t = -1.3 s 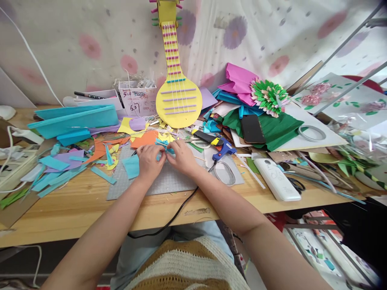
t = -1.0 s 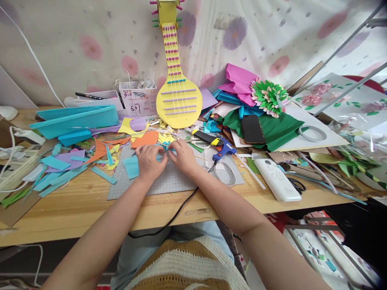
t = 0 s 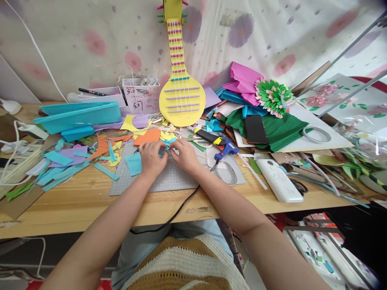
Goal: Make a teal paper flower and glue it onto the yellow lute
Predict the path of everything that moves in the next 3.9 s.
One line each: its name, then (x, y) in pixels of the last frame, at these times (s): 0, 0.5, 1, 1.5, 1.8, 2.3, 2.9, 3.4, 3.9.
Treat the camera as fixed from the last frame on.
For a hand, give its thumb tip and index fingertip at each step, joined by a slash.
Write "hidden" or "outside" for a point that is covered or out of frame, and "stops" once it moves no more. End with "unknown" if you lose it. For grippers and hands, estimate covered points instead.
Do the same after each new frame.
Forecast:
left hand: (164, 151)/(165, 148) (166, 150)/(164, 146) (163, 149)/(162, 143) (162, 151)/(162, 147) (162, 151)/(162, 149) (165, 151)/(164, 150) (166, 151)/(164, 153) (164, 152)/(163, 155) (166, 152)/(164, 156)

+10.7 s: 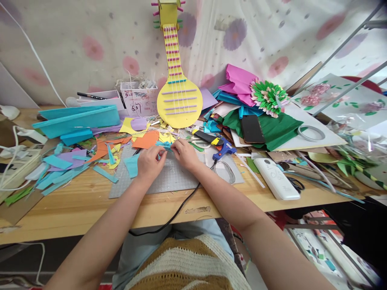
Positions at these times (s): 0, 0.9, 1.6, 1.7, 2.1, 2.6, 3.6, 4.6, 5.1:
teal paper flower: (164, 146) (160, 142) (161, 142) (162, 142) (160, 141) (161, 141) (165, 157) (157, 143) (158, 153)
left hand: (166, 153)/(166, 152) (163, 150)/(164, 148) (165, 151)/(164, 148) (165, 150)/(164, 148) (164, 149)/(163, 147) (157, 144)/(160, 144) (154, 140)/(159, 144) (159, 147)/(148, 136) (152, 158)/(155, 143)
right hand: (172, 148)/(171, 150) (169, 151)/(166, 154) (167, 149)/(166, 151) (167, 149)/(166, 151) (167, 150)/(165, 151) (169, 149)/(165, 149) (181, 147)/(176, 149) (185, 143)/(180, 136) (180, 143)/(181, 138)

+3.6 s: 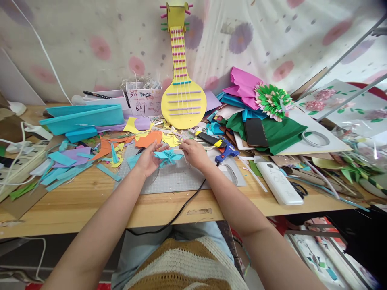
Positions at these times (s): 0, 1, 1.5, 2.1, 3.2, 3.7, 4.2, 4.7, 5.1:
teal paper flower: (168, 157) (161, 143) (161, 153) (163, 148) (168, 147) stops
left hand: (158, 140)/(163, 145) (163, 147)/(152, 135) (155, 158)/(158, 143) (163, 153)/(156, 148) (166, 152)/(166, 148) (165, 152)/(166, 148) (168, 153)/(167, 146) (163, 152)/(164, 145) (164, 150)/(163, 145)
right hand: (184, 148)/(179, 150) (188, 144)/(184, 136) (183, 144)/(184, 139) (173, 151)/(175, 148) (171, 152)/(168, 147) (172, 151)/(169, 148) stops

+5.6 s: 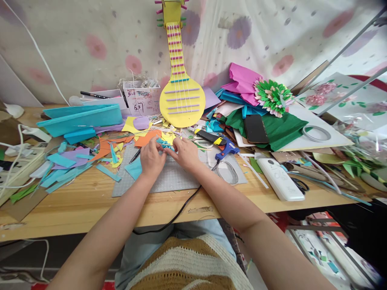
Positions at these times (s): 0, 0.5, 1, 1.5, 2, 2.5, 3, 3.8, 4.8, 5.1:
left hand: (164, 149)/(159, 138) (165, 149)/(165, 147) (165, 150)/(165, 150) (166, 150)/(165, 149) (167, 150)/(168, 150) (165, 150)/(165, 151) (164, 152)/(163, 155) (166, 153)/(165, 153) (166, 152)/(167, 151) (167, 153)/(165, 154)
right hand: (165, 149)/(174, 149) (167, 147)/(174, 150) (167, 149)/(172, 150) (168, 148)/(171, 149) (170, 147)/(170, 150) (170, 151)/(168, 149) (169, 153)/(168, 153) (170, 152)/(168, 154) stops

